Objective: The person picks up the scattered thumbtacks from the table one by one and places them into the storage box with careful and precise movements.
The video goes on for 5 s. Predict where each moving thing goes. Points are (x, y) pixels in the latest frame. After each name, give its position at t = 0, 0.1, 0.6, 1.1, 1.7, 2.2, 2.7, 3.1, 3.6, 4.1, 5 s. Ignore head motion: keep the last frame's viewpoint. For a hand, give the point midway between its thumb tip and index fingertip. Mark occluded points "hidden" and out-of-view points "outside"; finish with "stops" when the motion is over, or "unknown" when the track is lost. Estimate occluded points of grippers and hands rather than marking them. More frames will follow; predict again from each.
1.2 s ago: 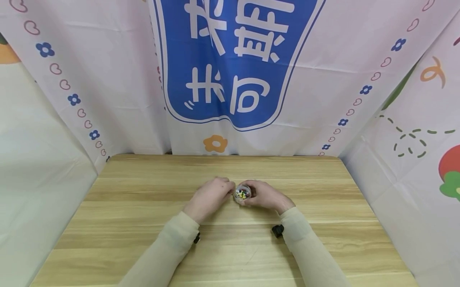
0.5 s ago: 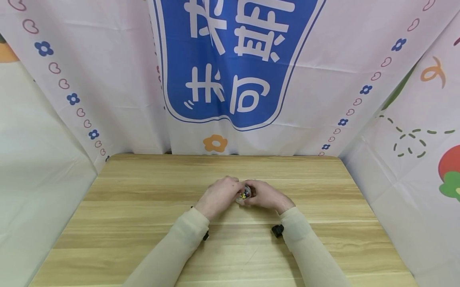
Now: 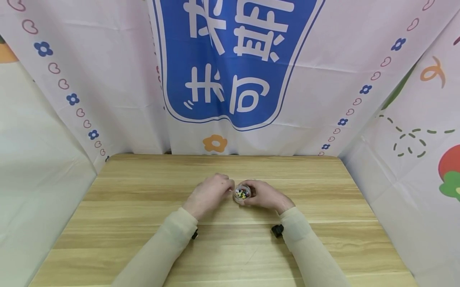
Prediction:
red thumbtack: hidden hidden hidden hidden hidden hidden (211, 194) (218, 192) (227, 192) (235, 191) (239, 192)
left hand: (226, 192) (222, 191) (206, 193) (194, 199) (191, 204) (193, 202) (203, 196) (212, 195) (221, 194) (229, 194) (234, 193)

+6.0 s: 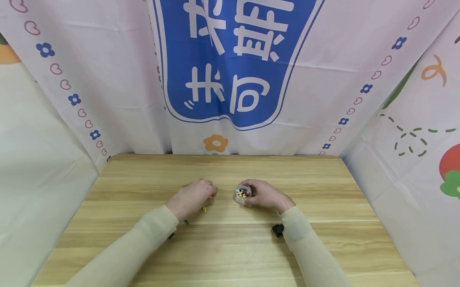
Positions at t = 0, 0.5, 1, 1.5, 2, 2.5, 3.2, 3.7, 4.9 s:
dark red thumbtack: hidden hidden hidden hidden (203, 197) (216, 193) (231, 192) (239, 192) hidden
left hand: (205, 200) (186, 203) (187, 208) (186, 206) (191, 200) (207, 196) (225, 193) (233, 193) (207, 195)

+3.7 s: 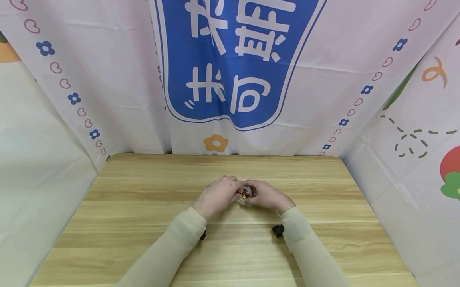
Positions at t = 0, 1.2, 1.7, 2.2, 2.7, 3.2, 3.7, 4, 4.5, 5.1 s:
yellow thumbtack: (198, 208) (198, 208) (198, 208) (198, 208) (198, 208) (199, 205) (208, 198) (215, 196) (231, 193) (240, 192)
left hand: (233, 194) (207, 195) (194, 202) (192, 209) (192, 209) (193, 206) (201, 200) (209, 199) (225, 197) (235, 194)

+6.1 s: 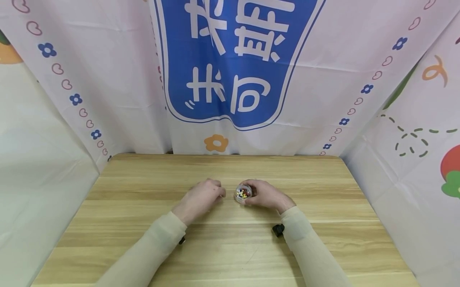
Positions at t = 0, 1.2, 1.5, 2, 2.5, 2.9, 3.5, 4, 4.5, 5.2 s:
yellow thumbtack: hidden (211, 208) (216, 205) (226, 200) (234, 195) (238, 193) (241, 194) hidden hidden hidden
left hand: (216, 198) (203, 208) (208, 206) (220, 201) (232, 197) (236, 196) (236, 194) (221, 193) (208, 200) (198, 205)

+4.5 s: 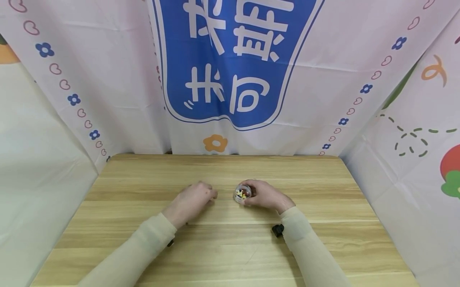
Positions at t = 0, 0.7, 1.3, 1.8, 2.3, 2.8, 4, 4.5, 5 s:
yellow thumbtack: hidden hidden (208, 205) (218, 197) (233, 193) (241, 192) hidden hidden hidden
left hand: (207, 200) (197, 206) (198, 205) (213, 198) (227, 196) (236, 194) (210, 181) (192, 179) (191, 184)

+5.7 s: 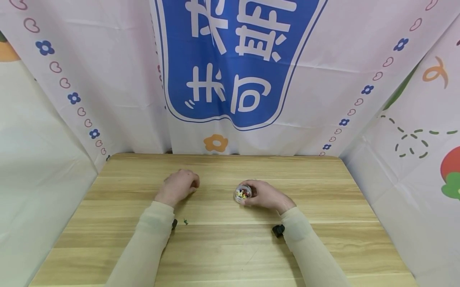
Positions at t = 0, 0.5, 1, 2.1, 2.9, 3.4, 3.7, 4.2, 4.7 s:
red thumbtack: (193, 187) (201, 184) (217, 186) (241, 192) hidden hidden hidden hidden hidden
green thumbtack: (185, 222) (185, 222) hidden hidden hidden hidden hidden (187, 221) (199, 213)
left hand: (191, 189) (198, 185) (214, 187) (235, 193) (210, 200) (195, 211) (186, 219) (177, 218) (191, 211)

